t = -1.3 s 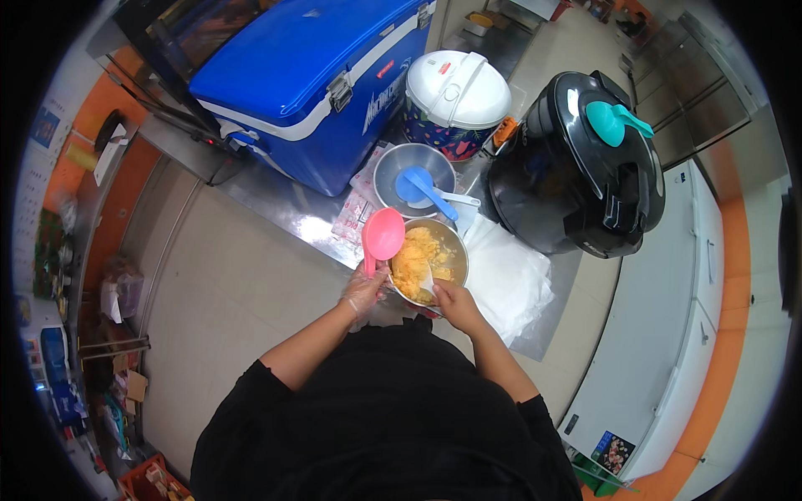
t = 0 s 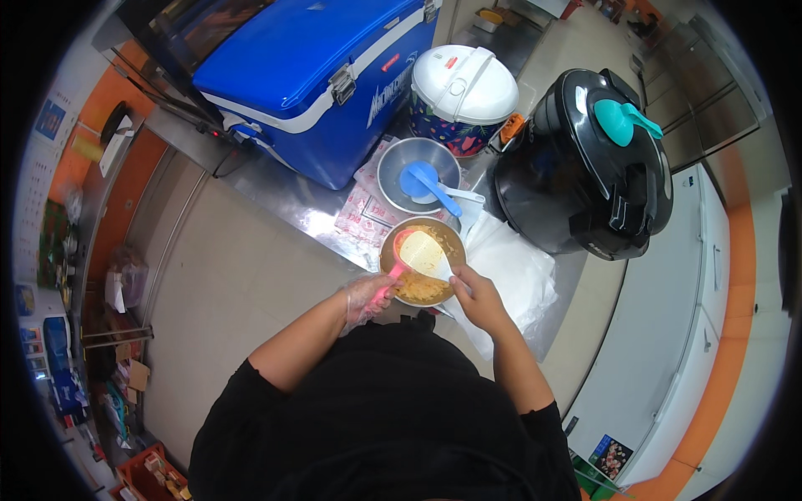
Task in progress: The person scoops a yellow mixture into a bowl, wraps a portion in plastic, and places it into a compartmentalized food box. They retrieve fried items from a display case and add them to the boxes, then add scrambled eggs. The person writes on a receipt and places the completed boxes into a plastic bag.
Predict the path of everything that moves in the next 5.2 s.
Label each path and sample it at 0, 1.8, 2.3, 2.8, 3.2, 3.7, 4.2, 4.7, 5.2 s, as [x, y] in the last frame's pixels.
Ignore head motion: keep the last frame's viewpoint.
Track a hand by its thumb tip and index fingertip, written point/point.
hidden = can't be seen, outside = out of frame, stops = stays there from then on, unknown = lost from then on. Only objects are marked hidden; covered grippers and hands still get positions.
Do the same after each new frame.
pink plastic scoop: [402, 252] [402, 235] [381, 230] [398, 245] [413, 258] [412, 260] [413, 264] [406, 246] [486, 264]
white rice paddle: [429, 257] [419, 276] [424, 269] [449, 246] [428, 255] [438, 253] [428, 255] [442, 274] [419, 266]
yellow rice portion: hidden [407, 232] [381, 226] [399, 242] [421, 251] [417, 257] [420, 261] [406, 243] [476, 260]
left hand: [394, 278]/[402, 285] [399, 268]/[403, 255] [381, 263]/[384, 253] [383, 280]/[382, 282] [413, 285]/[409, 295] [400, 286]/[397, 292] [403, 288]/[397, 298] [396, 280]/[390, 290] [451, 289]/[448, 302]
right hand: [455, 279]/[453, 269] [422, 299]/[425, 296] [438, 285]/[430, 285] [467, 275]/[463, 265] [437, 307]/[439, 275] [465, 270]/[455, 282] [452, 267]/[452, 280] [464, 289]/[461, 298] [492, 272]/[487, 256]

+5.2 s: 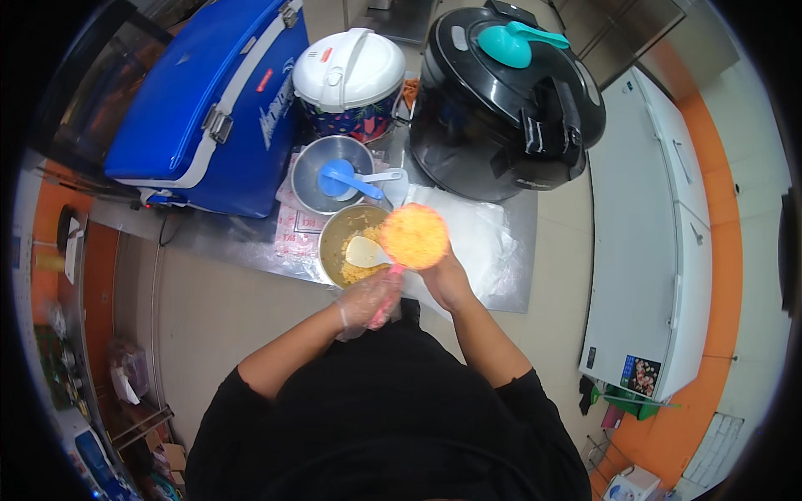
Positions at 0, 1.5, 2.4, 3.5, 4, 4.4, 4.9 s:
pink plastic scoop: [412, 240] [301, 244] stops
metal bowl of yellow rice: [357, 247] [342, 260] [286, 238] stops
white wrapping sheet: [466, 244] [437, 246] [448, 255] [443, 265] [440, 265] [444, 260] [446, 251]
yellow rice portion: [414, 237] [457, 264] stops
left hand: [396, 274]/[398, 288] [311, 275]/[310, 270] [297, 292]/[292, 283] [396, 284]/[399, 277] [406, 249]/[403, 242] [439, 302]/[452, 275] [440, 303]/[452, 273]
right hand: [431, 243]/[423, 229] [394, 253]/[395, 225] [458, 318]/[461, 308] [468, 314]/[471, 312] [480, 278]/[480, 279] [483, 264]/[492, 253] [465, 240]/[465, 235]

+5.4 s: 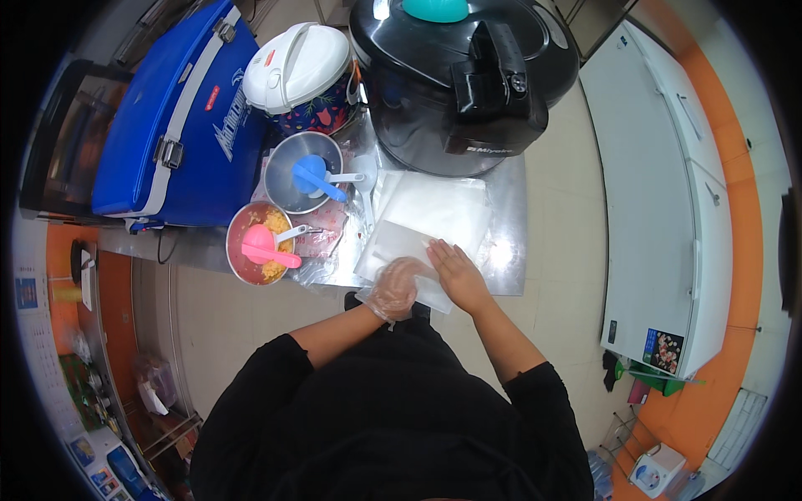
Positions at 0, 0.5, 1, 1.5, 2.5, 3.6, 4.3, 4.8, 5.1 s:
yellow rice portion: [429, 257] [434, 260] [430, 255] [429, 260] [425, 249] [242, 438] [172, 376] [174, 400] [142, 400]
blue and pink food box: hidden hidden hidden hidden hidden hidden hidden [237, 250] [161, 310]
left hand: [420, 288]/[427, 263] [406, 276]/[417, 255] [413, 239]/[415, 227] [398, 262]/[409, 251] [415, 270]/[407, 245] [251, 422]/[260, 409] [183, 383]/[195, 374] [183, 404]/[192, 396] [151, 400]/[156, 389]
right hand: [443, 271]/[432, 250] [444, 290]/[447, 269] [449, 262]/[458, 248] [443, 273]/[450, 259] [418, 248]/[424, 237] [240, 415]/[243, 412] [235, 246]/[252, 238] [243, 256]/[253, 244] [174, 313]/[175, 308]

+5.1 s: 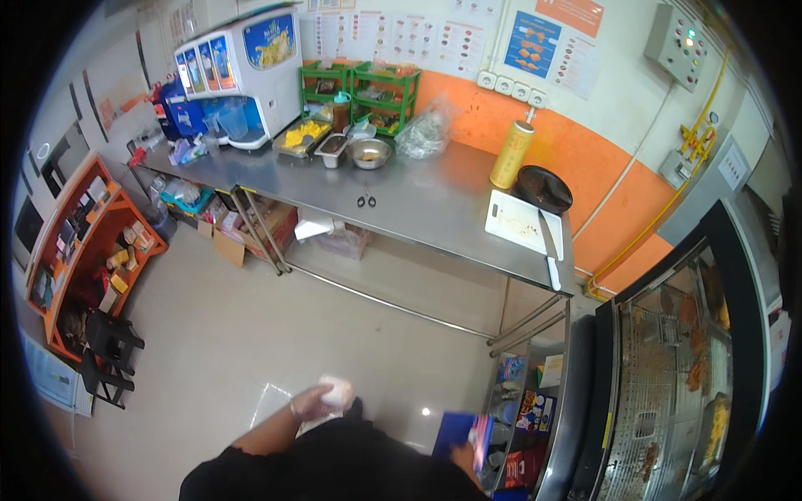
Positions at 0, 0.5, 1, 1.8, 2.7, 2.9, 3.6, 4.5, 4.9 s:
yellow rice portion: [335, 393] [391, 222] [414, 184] [429, 183] [429, 183] hidden hidden hidden hidden
blue and pink food box: [462, 441] [456, 230] [419, 197] [421, 217] [411, 184] stops
left hand: [330, 383]/[345, 384] [380, 233]/[400, 242] [412, 197]/[413, 201] [414, 236]/[405, 233] [394, 253]/[410, 233] [342, 305]/[353, 289] [285, 409]/[286, 396] [434, 480]/[441, 475] [456, 448]/[450, 471]
right hand: [451, 443]/[455, 439] [442, 256]/[456, 238] [410, 217]/[406, 209] [438, 235]/[439, 230] [452, 354]/[457, 348] [432, 451]/[439, 451] [493, 496]/outside [442, 494]/[449, 483] outside/[468, 489]

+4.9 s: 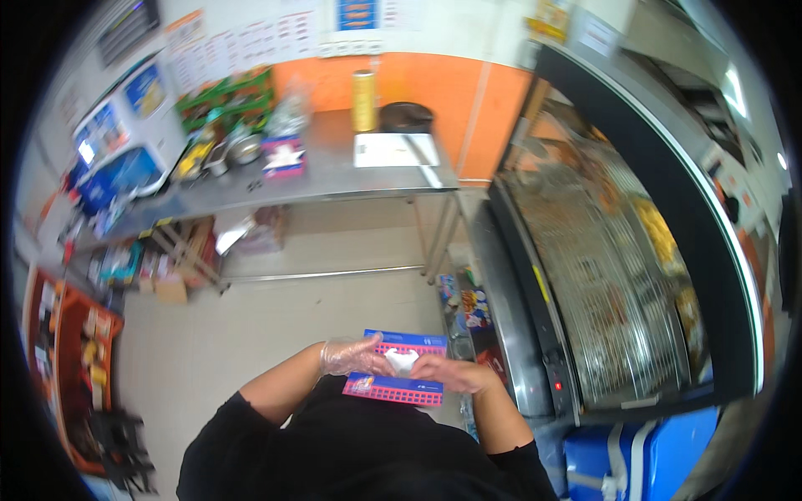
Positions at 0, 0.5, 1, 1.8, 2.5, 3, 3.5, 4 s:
blue and pink food box: [399, 368] [348, 253] [329, 163] hidden hidden [330, 156] stops
blue cooler lid: [689, 457] [689, 457] [689, 457] [689, 457] [684, 446] hidden [733, 381] [738, 376]
left hand: [380, 338]/[396, 371] [328, 279]/[328, 281] [311, 192]/[311, 191] [495, 319]/[511, 313] [604, 463]/[620, 468] [692, 484]/[725, 451] unknown
right hand: [440, 377]/[409, 374] [386, 287]/[387, 270] [377, 269]/[381, 261] outside [666, 491]/outside unknown

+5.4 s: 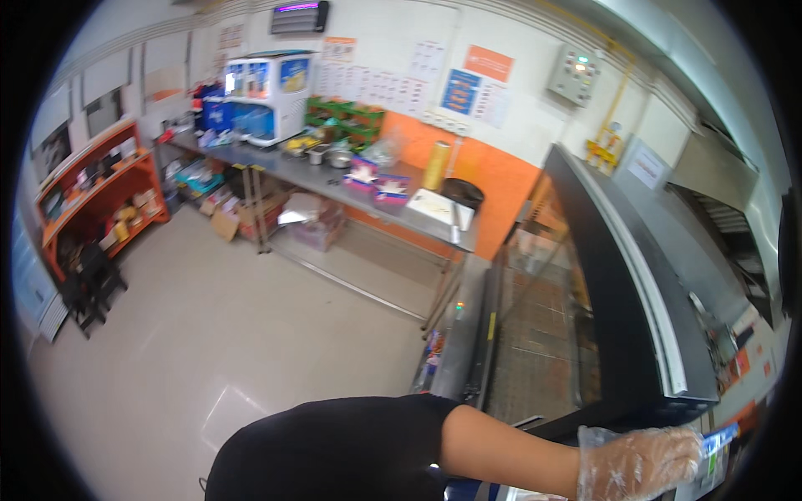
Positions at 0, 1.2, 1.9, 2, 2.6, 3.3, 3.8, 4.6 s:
blue cooler lid: [714, 441] [548, 492] hidden hidden hidden hidden hidden hidden
white wrapped rice ball: hidden [409, 436] [414, 231] [410, 218] [387, 203] [381, 214] hidden hidden
sliding glass door of display case: [545, 269] [545, 269] [545, 269] [545, 269] [545, 269] [545, 269] [544, 269] [549, 357]
left hand: [642, 484]/[667, 469] [369, 359]/[385, 359] [373, 227]/[373, 217] [380, 216]/[380, 204] [375, 218]/[382, 218] [369, 214]/[373, 211] [394, 208]/[392, 204] [571, 252]/[578, 249]
right hand: [539, 452]/[547, 453] [402, 427]/[422, 419] [410, 229]/[418, 232] [406, 216]/[414, 217] [389, 208]/[389, 200] [398, 210]/[398, 209] [514, 224]/[521, 223] [507, 281]/[514, 276]

